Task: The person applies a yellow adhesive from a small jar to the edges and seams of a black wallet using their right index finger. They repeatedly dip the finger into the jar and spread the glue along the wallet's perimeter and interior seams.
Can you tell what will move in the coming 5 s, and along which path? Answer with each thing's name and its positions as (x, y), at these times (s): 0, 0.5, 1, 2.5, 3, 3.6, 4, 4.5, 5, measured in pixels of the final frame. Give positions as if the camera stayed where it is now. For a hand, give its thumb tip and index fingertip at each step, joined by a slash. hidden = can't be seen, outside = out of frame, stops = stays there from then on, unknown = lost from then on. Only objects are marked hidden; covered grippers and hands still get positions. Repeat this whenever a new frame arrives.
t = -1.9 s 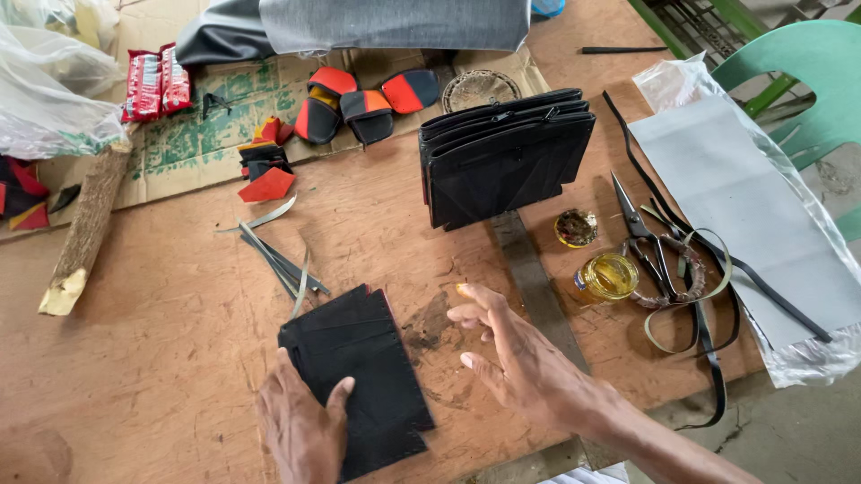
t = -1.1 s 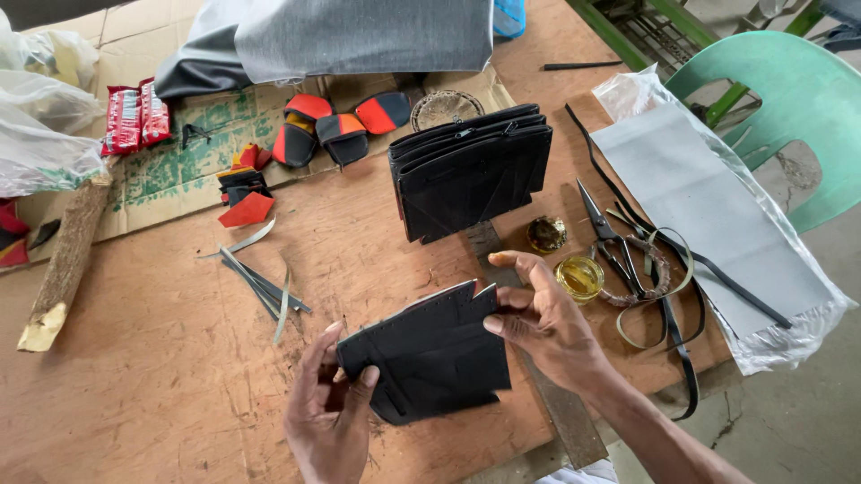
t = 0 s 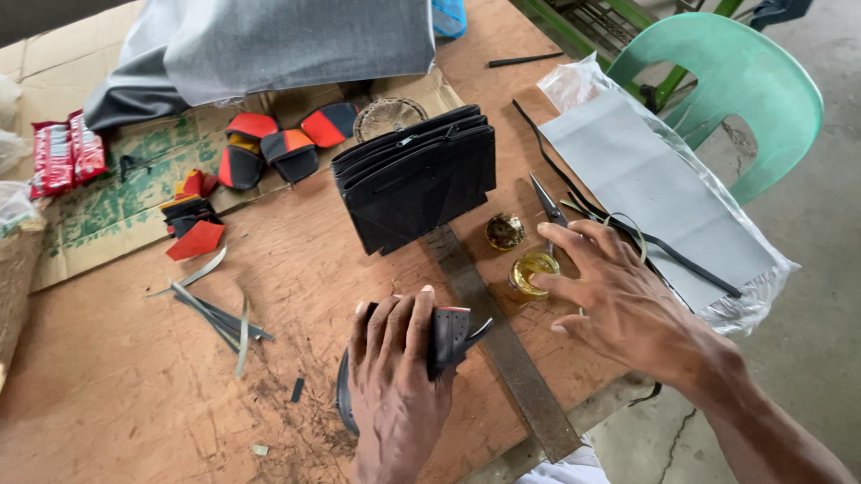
black leather zippered wallet: (406, 358) (426, 341) stops
left hand: (448, 356)/(420, 290) (466, 345)/(446, 274) (466, 337)/(436, 272) (466, 329)/(436, 266) (473, 343)/(437, 274) (470, 338)/(431, 269) (464, 340)/(428, 269) (470, 341)/(432, 269) (494, 328)/(433, 267)
right hand: (552, 334)/(528, 281) (565, 318)/(540, 292) (607, 285)/(615, 231) (561, 325)/(560, 272) (561, 309)/(530, 263) (596, 305)/(614, 237) (533, 381)/(509, 289) (534, 356)/(509, 305) (529, 363)/(500, 306)

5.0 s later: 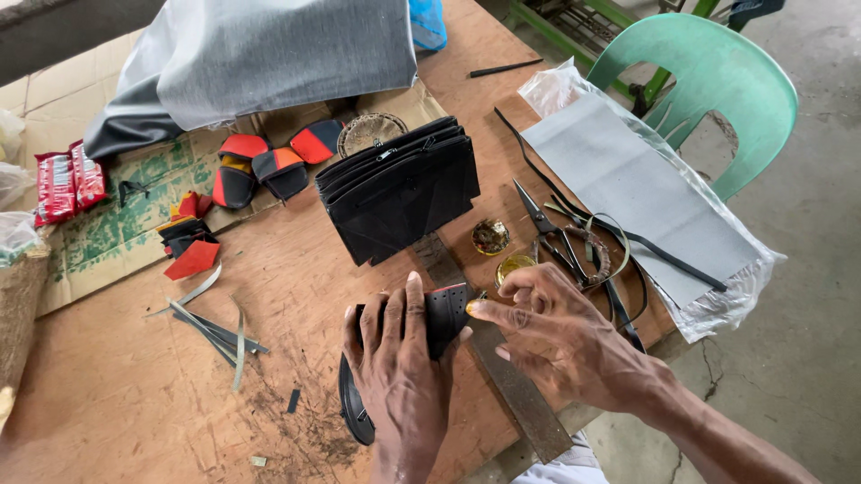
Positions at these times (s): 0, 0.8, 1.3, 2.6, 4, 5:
black leather zippered wallet: (401, 347) (385, 441) (376, 447) (389, 424) (395, 434) (358, 389)
left hand: (470, 331)/(406, 276) (431, 469)/(462, 371) (420, 481)/(455, 387) (437, 431)/(441, 352) (444, 453)/(461, 360) (415, 387)/(409, 314)
right hand: (506, 364)/(472, 310) (517, 399)/(476, 387) (526, 393)/(481, 397) (536, 323)/(519, 282) (547, 380)/(482, 379) (513, 377)/(473, 344)

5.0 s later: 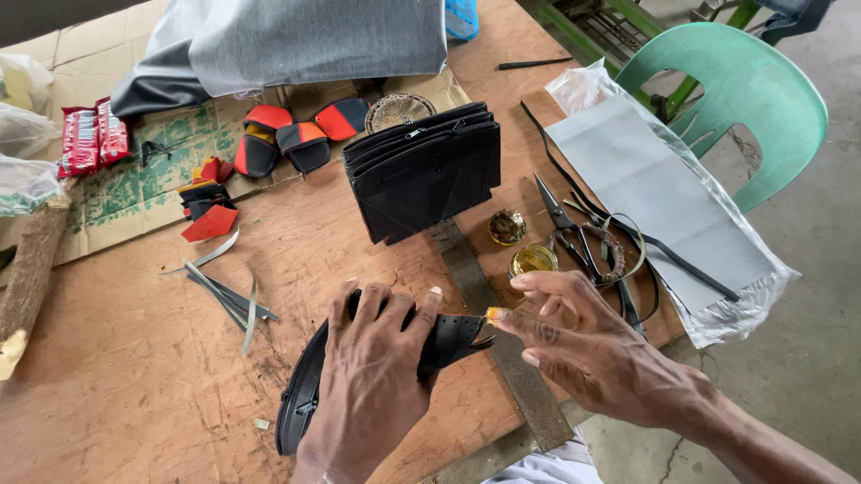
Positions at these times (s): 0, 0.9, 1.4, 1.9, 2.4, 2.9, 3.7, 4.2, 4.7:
black leather zippered wallet: (377, 360) (377, 354) (374, 356) (373, 360) (371, 367) (370, 389) (387, 409) (383, 397) (377, 375)
left hand: (433, 364)/(433, 291) (439, 352)/(434, 282) (434, 361)/(434, 287) (442, 356)/(435, 289) (440, 365)/(439, 294) (443, 388)/(432, 345) (437, 416)/(466, 341) (433, 402)/(445, 317) (431, 370)/(392, 281)
right hand: (531, 363)/(496, 326) (519, 363)/(490, 334) (522, 365)/(484, 344) (524, 361)/(477, 343) (522, 357)/(484, 341) (514, 349)/(477, 340) (510, 366)/(476, 356) (530, 310)/(527, 243) (629, 222)/(740, 120)

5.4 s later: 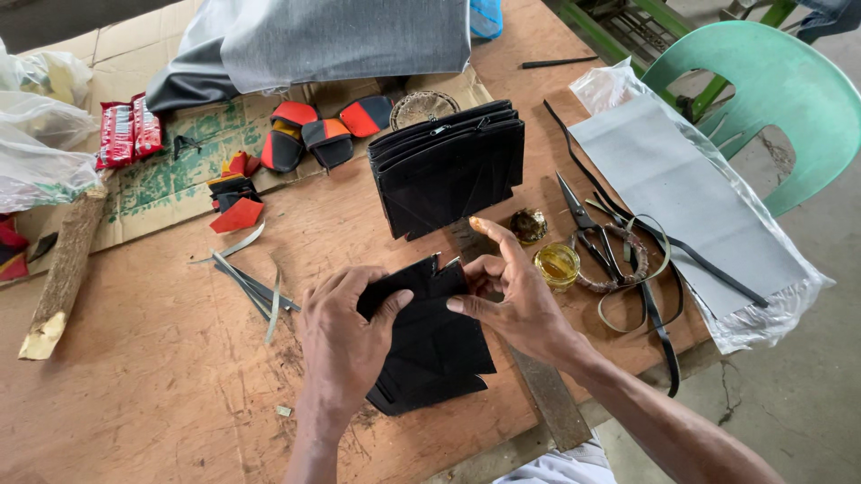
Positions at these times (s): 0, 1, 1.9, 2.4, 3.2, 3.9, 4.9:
black leather zippered wallet: (422, 336) (433, 349) (356, 319) (354, 314) (354, 310) (358, 327) (404, 400)
left hand: (407, 295)/(383, 277) (311, 296)/(376, 282) (399, 307)/(401, 252) (396, 307)/(402, 247) (409, 302)/(412, 249) (429, 330)/(427, 266) (451, 410)/(450, 344)
right hand: (450, 306)/(478, 220) (463, 310)/(483, 225) (508, 293)/(481, 239) (508, 299)/(459, 265) (502, 333)/(478, 280) (505, 345)/(490, 299) (602, 267)/(659, 228)

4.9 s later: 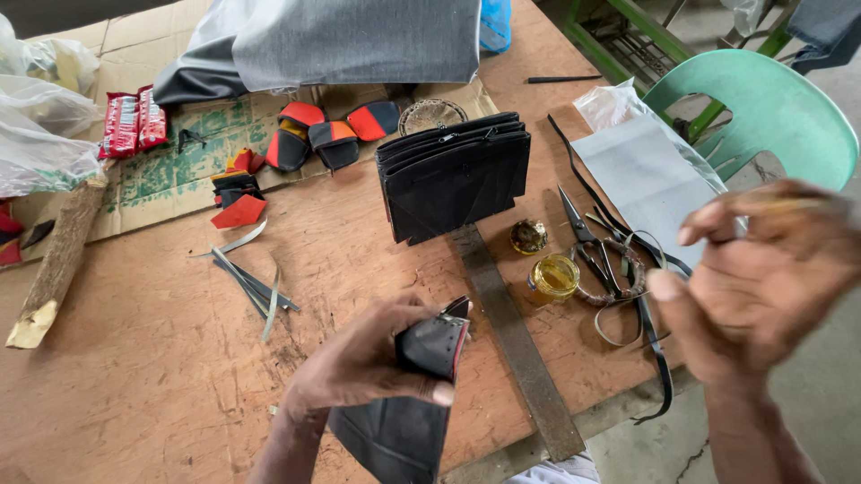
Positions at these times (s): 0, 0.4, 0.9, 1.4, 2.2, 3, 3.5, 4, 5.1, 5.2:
black leather zippered wallet: (406, 398) (447, 379) (422, 300) (432, 317) (398, 332) (435, 338) (412, 327) (406, 329) (404, 340) (405, 341)
left hand: (452, 409)/(454, 346) (454, 403)/(476, 272) (471, 336)/(388, 270) (476, 316)/(440, 261) (450, 313)/(400, 309) (477, 338)/(421, 310) (435, 315)/(392, 264) (432, 321)/(395, 265) (436, 325)/(400, 267) (437, 324)/(401, 268)
right hand: (607, 277)/(664, 241) (475, 343)/(506, 225) (489, 298)/(518, 222) (531, 328)/(539, 231) (582, 320)/(559, 287) (485, 340)/(521, 236) (504, 295)/(548, 201) (514, 363)/(498, 278) (526, 314)/(484, 286) (530, 314)/(486, 286)

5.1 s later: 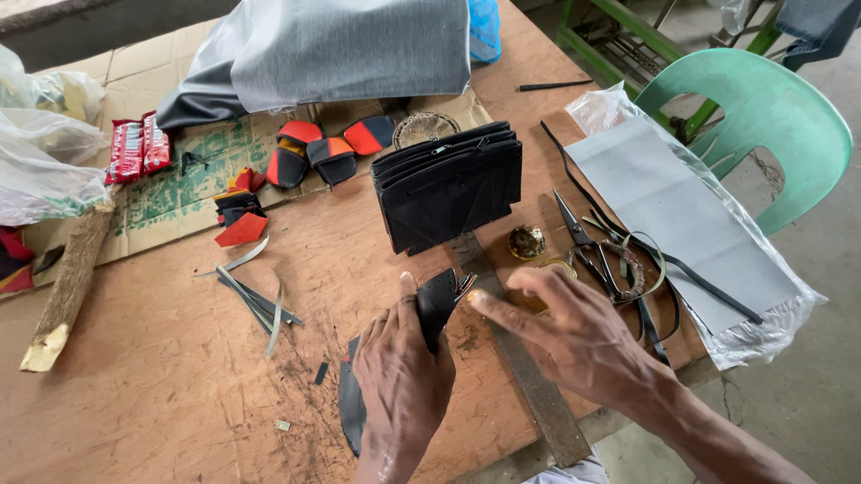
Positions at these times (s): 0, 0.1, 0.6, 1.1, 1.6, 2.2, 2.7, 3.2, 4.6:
black leather zippered wallet: (401, 350) (401, 351) (400, 355) (400, 354) (424, 361) (423, 389) (420, 406) (420, 408) (401, 363)
left hand: (432, 333)/(393, 277) (433, 332)/(395, 278) (430, 336)/(394, 281) (437, 332)/(402, 283) (459, 357)/(438, 298) (450, 389)/(461, 353) (452, 413)/(466, 387) (454, 418)/(469, 389) (471, 353)/(452, 304)
right hand: (522, 318)/(476, 293) (526, 318)/(478, 293) (526, 319)/(484, 286) (540, 301)/(509, 270) (574, 321)/(557, 286) (608, 328)/(597, 308) (565, 417)/(511, 395) (562, 402)/(514, 395) (577, 320)/(571, 288)

